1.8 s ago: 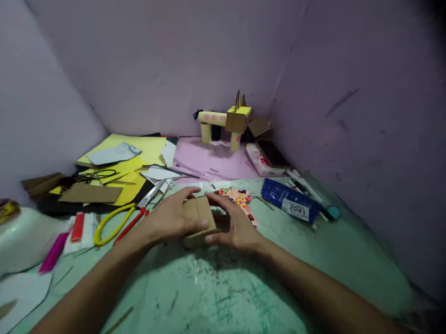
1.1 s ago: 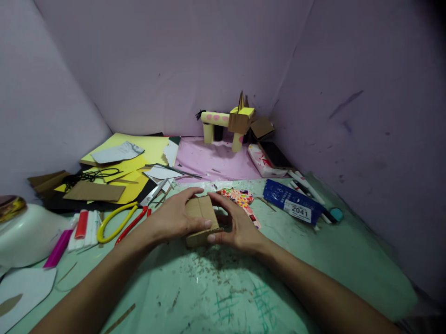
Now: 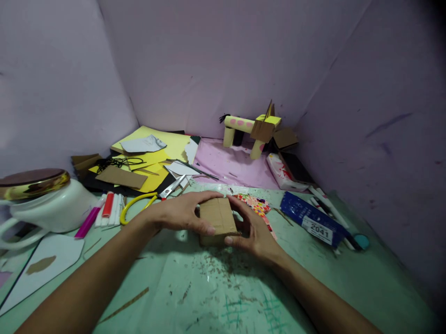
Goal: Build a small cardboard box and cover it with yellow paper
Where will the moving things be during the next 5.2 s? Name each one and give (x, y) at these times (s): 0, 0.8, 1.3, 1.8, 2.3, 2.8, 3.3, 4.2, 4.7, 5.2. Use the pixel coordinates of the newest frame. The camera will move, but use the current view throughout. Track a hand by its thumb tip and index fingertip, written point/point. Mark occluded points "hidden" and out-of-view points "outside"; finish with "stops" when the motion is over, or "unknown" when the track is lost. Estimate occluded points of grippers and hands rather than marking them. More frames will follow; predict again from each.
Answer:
small cardboard box: (217, 221) (218, 221) (218, 220) (229, 209) (235, 223) (232, 233) (227, 214) (234, 200) (236, 212) (224, 233)
left hand: (216, 235)/(226, 199) (210, 232)/(226, 197) (227, 226)/(226, 192) (224, 209)/(219, 181) (213, 236)/(218, 192) (202, 252)/(223, 215) (219, 242)/(209, 193) (216, 224)/(210, 200) (211, 235)/(223, 235) (212, 232)/(202, 194)
right hand: (222, 240)/(224, 197) (222, 242)/(224, 197) (219, 245)/(223, 198) (230, 232)/(250, 194) (250, 259)/(259, 188) (244, 272)/(233, 212) (248, 260)/(242, 194) (225, 241)/(246, 188) (232, 245)/(249, 198) (226, 281)/(234, 197)

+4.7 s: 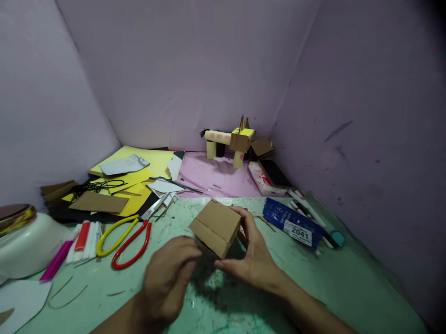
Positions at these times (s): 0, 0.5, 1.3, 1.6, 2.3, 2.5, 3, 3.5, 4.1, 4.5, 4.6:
small cardboard box: (215, 228) (203, 253) (209, 243) (207, 242) (194, 223) (194, 223) (190, 220) (185, 213) (184, 215) (181, 215) (180, 214)
floral-patterned hot glue gun: (233, 219) (233, 219) (233, 219) (233, 219) (239, 219) (239, 217) (254, 201) (229, 239) (239, 219) (231, 234) (226, 237)
left hand: (189, 257)/(201, 255) (188, 254)/(183, 213) (205, 296)/(188, 214) (193, 268)/(186, 211) (189, 249)/(168, 202) (188, 251)/(169, 201) (188, 244)/(167, 199) (181, 236)/(158, 197) stops
right hand: (213, 264)/(227, 212) (204, 307)/(213, 212) (210, 277)/(226, 219) (213, 273)/(225, 224) (235, 231)/(248, 231) (240, 230)/(246, 235) (252, 220)/(252, 236) (227, 263)/(215, 255) (235, 237)/(226, 232) (229, 254)/(228, 257) (225, 260)/(216, 251)

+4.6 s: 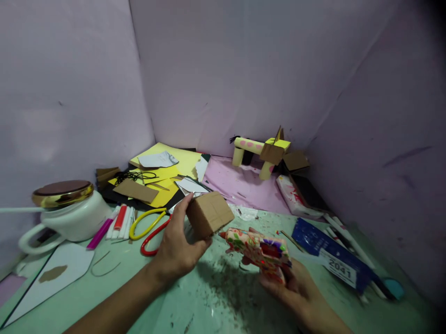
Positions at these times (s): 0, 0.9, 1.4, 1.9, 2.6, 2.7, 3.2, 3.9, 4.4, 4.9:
floral-patterned hot glue gun: (260, 250) (260, 255) (261, 255) (260, 254) (262, 251) (263, 250) (266, 246) (270, 242) (271, 241) (271, 239)
right hand: (258, 275)/(245, 262) (258, 276)/(241, 264) (257, 278)/(244, 270) (258, 275)/(246, 266) (258, 273)/(250, 271) (258, 270)/(251, 270) (260, 268)/(255, 273) (264, 264)/(265, 271) (266, 260)/(264, 268) (267, 259)/(267, 268)

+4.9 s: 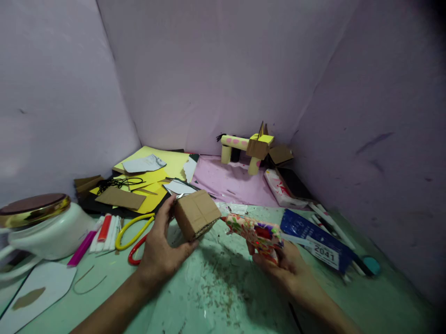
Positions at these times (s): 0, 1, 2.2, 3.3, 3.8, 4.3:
small cardboard box: (197, 215) (215, 236) (224, 242) (227, 242) (227, 242) (217, 249)
left hand: (195, 236)/(173, 197) (210, 260)/(194, 211) (221, 272)/(206, 221) (218, 271)/(205, 216) (212, 261)/(207, 214) (215, 254)/(209, 226)
right hand: (254, 254)/(255, 263) (248, 239)/(259, 212) (223, 259)/(232, 221) (224, 254)/(235, 220) (228, 249)/(237, 219) (214, 271)/(227, 222)

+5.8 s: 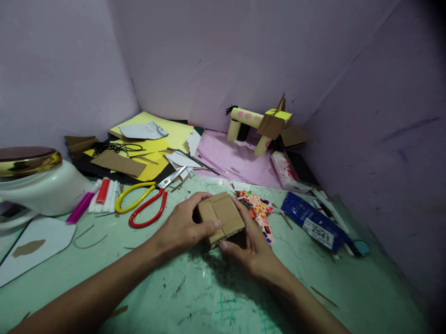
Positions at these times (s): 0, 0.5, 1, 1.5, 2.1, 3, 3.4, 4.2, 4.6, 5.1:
small cardboard box: (220, 221) (222, 213) (225, 211) (224, 212) (224, 212) (223, 219) (220, 219) (216, 226) (213, 226) (212, 210)
left hand: (221, 224)/(215, 200) (222, 244)/(210, 184) (223, 230)/(208, 187) (224, 228)/(210, 189) (218, 233)/(207, 180) (213, 213)/(210, 196) (218, 218)/(208, 196) (220, 226)/(214, 194) (223, 227)/(216, 204) (214, 205)/(203, 195)
right hand: (218, 245)/(224, 195) (220, 232)/(233, 193) (224, 229)/(233, 194) (224, 230)/(233, 195) (249, 212)/(232, 200) (225, 238)/(231, 198) (221, 240)/(225, 200) (223, 250)/(221, 202) (220, 250)/(220, 202) (228, 223)/(235, 207)

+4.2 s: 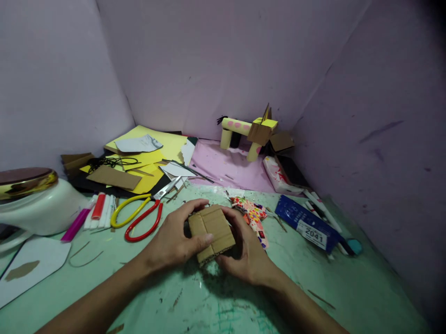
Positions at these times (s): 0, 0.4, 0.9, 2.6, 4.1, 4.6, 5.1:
small cardboard box: (210, 235) (208, 235) (206, 219) (206, 211) (217, 231) (222, 222) (215, 218)
left hand: (214, 234)/(208, 203) (217, 236)/(211, 213) (207, 214)/(198, 204) unknown
right hand: (218, 258)/(214, 211) (216, 259)/(213, 211) (222, 231)/(228, 215) (216, 235)/(222, 211) (226, 259)/(229, 211) (220, 236)/(233, 202) (230, 229)/(234, 199)

